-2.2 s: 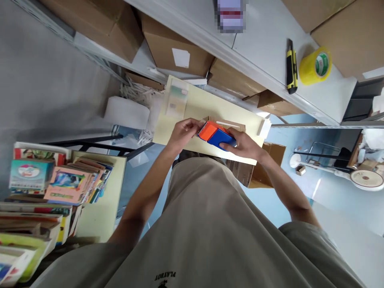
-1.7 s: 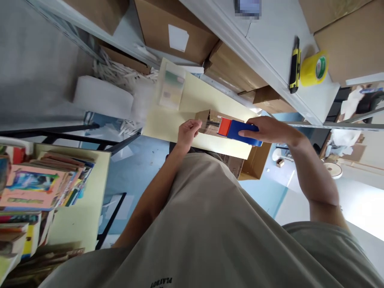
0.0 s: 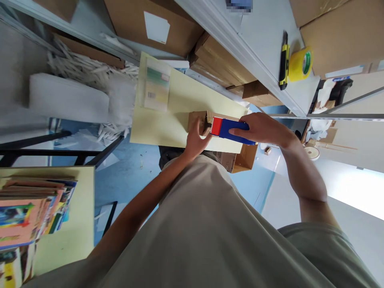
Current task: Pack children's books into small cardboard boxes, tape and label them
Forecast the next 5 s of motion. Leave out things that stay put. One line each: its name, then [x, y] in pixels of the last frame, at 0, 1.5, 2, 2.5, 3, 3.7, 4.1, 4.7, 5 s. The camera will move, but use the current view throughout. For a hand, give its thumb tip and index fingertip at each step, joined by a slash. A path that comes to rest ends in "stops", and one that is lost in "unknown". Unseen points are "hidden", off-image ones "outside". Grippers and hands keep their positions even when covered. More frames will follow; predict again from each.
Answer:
orange and blue tape dispenser: [231, 130] [243, 128] [243, 128] [255, 131] [246, 127] [246, 129] [237, 129] [240, 124] [253, 105]
small cardboard box with white labels: [207, 122] [218, 120] [222, 123] [221, 127] [219, 126] [218, 125] [215, 125] stops
left hand: [210, 132]/[202, 117] [216, 126]/[219, 114] [211, 134]/[219, 116] [204, 139]/[205, 123] [206, 139]/[205, 122] [212, 140]/[217, 120] [208, 141]/[216, 122] [209, 138]/[212, 116] [240, 124]/[244, 102]
right hand: [226, 131]/[242, 134] [239, 130]/[249, 134] [240, 130]/[246, 131] [256, 133]/[256, 134] [247, 129]/[245, 128] [249, 131]/[245, 129] [239, 131]/[238, 130] [238, 126]/[238, 128] [256, 115]/[253, 110]

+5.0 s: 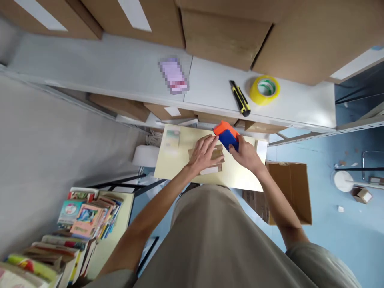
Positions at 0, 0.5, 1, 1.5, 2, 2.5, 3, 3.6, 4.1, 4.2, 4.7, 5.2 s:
orange and blue tape dispenser: [227, 135] [211, 83] [214, 87] stops
small cardboard box with white labels: [210, 158] [210, 158] [207, 159] [207, 160] [210, 159] [210, 151] [212, 154] [214, 152] stops
small book in translucent wrap: [172, 139] [172, 139] [172, 139] [172, 139] [172, 139] [172, 139] [172, 139] [172, 139] [173, 137] [173, 137] [169, 139] [169, 159]
left hand: [220, 155]/[218, 135] [202, 125]/[206, 124] [193, 163]/[191, 160] [194, 160]/[194, 164] [193, 169]/[195, 164] [191, 149]/[194, 146] [202, 164]/[195, 148] [190, 150]/[186, 147] [180, 146]/[175, 139] [180, 145]/[175, 138] [165, 147]/[166, 142] [173, 177]/[170, 171]
right hand: [230, 144]/[233, 139] [211, 95]/[214, 84] [213, 156]/[223, 147] [221, 154]/[218, 155] [226, 169]/[224, 168] [233, 153]/[227, 152] [215, 158]/[230, 150] [236, 154]/[236, 155] [236, 155]/[239, 152] [235, 157]/[238, 156] [204, 148]/[205, 147] [176, 168]/[177, 163]

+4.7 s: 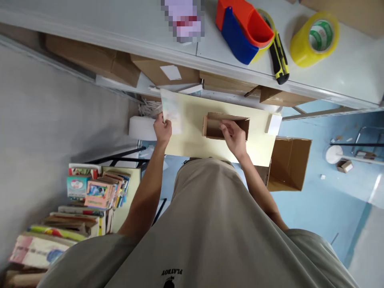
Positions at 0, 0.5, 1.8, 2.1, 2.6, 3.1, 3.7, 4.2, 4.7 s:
orange and blue tape dispenser: [245, 30] [245, 30] [245, 30] [245, 30] [245, 30] [245, 30] [245, 30] [245, 30] [239, 23]
small book in translucent wrap: [171, 110] [178, 137] [221, 131] [223, 131] [223, 131] hidden hidden hidden hidden
left hand: [167, 120]/[168, 114] [185, 156]/[179, 149] [215, 127]/[218, 128] [213, 130]/[219, 124] [217, 141]/[217, 132] [210, 130]/[211, 119] [206, 128]/[207, 128] [202, 129]/[204, 128] [226, 61]/[236, 65]
right hand: [222, 125]/[219, 123] [188, 148]/[187, 140] [230, 130]/[225, 129] [236, 131]/[229, 128] [234, 142]/[233, 137] [243, 133]/[243, 121] [241, 132]/[239, 129] [238, 134]/[235, 132] [235, 36]/[244, 26]

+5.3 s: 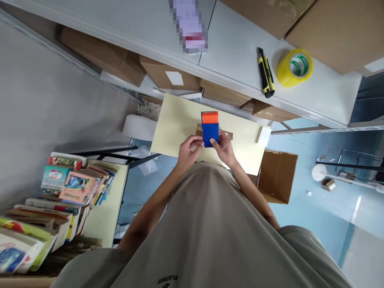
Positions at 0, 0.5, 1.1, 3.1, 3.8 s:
orange and blue tape dispenser: [211, 130] [204, 138] [195, 147] [202, 141] [230, 143]
small cardboard box with white labels: [221, 134] [221, 134] [221, 134] [211, 137] [218, 141]
left hand: [205, 142]/[203, 140] [194, 134]/[196, 132] [186, 135]/[186, 138] [207, 141]/[209, 132] [206, 143]/[208, 136]

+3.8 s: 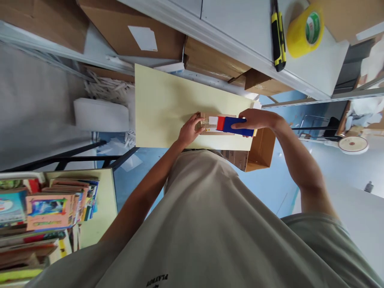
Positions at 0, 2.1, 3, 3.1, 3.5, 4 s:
orange and blue tape dispenser: [234, 126] [245, 121] [236, 135] [234, 138] [229, 155] [232, 158]
left hand: [202, 128]/[204, 119] [207, 121]/[199, 117] [195, 136]/[187, 131] [200, 140]/[191, 134] [227, 165]/[225, 157] [225, 163]/[224, 163]
right hand: [231, 129]/[242, 128] [247, 122]/[241, 125] [235, 140]/[232, 136] [233, 145]/[232, 138] [230, 161]/[228, 153] [231, 163]/[228, 154]

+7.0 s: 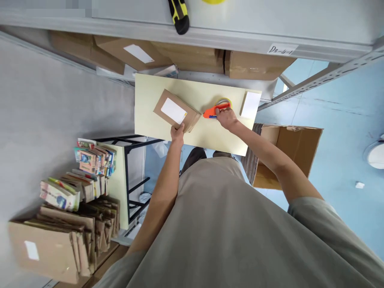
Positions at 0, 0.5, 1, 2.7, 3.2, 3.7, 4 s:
orange and blue tape dispenser: [217, 110] [192, 119] [163, 128] hidden [157, 62] outside outside
small cardboard box with white labels: [176, 111] [163, 108] [150, 106] [154, 116] [127, 114] stops
right hand: [220, 116]/[218, 111] [197, 124]/[194, 120] [161, 132]/[161, 130] unknown

